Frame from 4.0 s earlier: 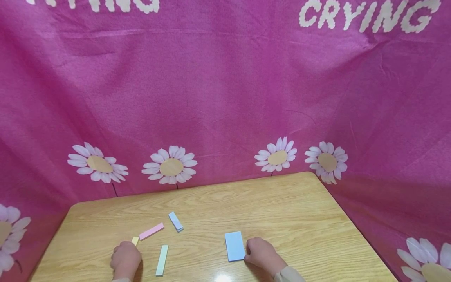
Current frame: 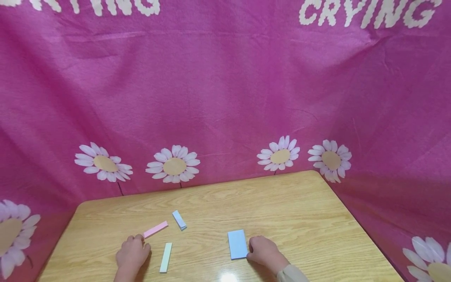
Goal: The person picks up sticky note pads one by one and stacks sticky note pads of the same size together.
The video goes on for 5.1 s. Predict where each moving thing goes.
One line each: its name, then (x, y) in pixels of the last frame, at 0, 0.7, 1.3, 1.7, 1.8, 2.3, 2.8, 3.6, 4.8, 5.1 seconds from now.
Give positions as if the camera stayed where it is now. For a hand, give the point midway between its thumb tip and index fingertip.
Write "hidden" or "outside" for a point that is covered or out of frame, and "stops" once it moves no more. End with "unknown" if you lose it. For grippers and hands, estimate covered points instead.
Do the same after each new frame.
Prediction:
narrow yellow sticky note pad: hidden hidden hidden (144, 255) (137, 250) (135, 247) (134, 246) (139, 246) hidden hidden
left hand: (151, 241) (143, 244) (146, 243) (138, 244) (138, 246) (140, 248) (140, 248) (145, 245) (150, 231) (152, 231)

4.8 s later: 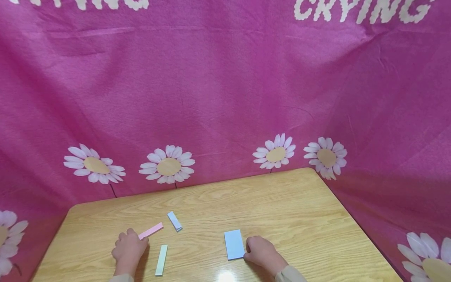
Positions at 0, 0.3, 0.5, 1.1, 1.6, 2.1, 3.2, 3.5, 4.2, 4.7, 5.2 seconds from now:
narrow pink sticky note pad: (151, 230) (151, 230) (151, 231) (152, 230) (153, 230) (155, 229) (156, 228) (157, 228) stops
left hand: (145, 234) (147, 233) (148, 232) (148, 232) (153, 230) (157, 229) (158, 229) (158, 229) (157, 227) (158, 226) (161, 225)

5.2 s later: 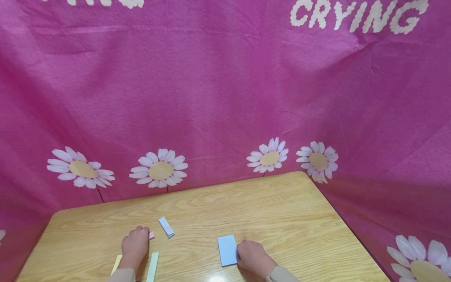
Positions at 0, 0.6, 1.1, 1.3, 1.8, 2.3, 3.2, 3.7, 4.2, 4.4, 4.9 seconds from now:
narrow pink sticky note pad: (151, 235) (150, 239) (145, 237) (145, 237) (145, 240) (144, 239) (142, 238) (141, 242) (140, 246) stops

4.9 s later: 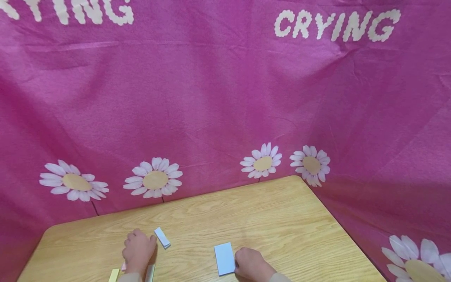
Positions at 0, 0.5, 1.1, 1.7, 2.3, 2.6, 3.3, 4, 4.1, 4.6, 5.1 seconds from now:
narrow blue sticky note pad: (162, 238) (162, 237) (160, 234) (161, 234) (164, 235) (167, 236) (170, 238) (172, 239) (173, 240) (174, 245) (174, 240)
left hand: (151, 233) (161, 230) (165, 234) (166, 239) (166, 238) (169, 236) (173, 237) (176, 236) (176, 237) (177, 237) (172, 230)

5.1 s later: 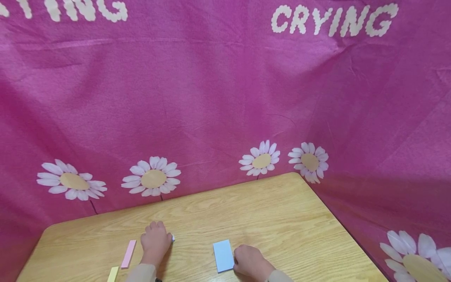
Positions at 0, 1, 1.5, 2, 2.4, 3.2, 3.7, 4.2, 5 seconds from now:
left hand: (171, 228) (178, 236) (174, 234) (173, 240) (172, 239) (172, 239) (171, 234) (170, 235) (165, 247)

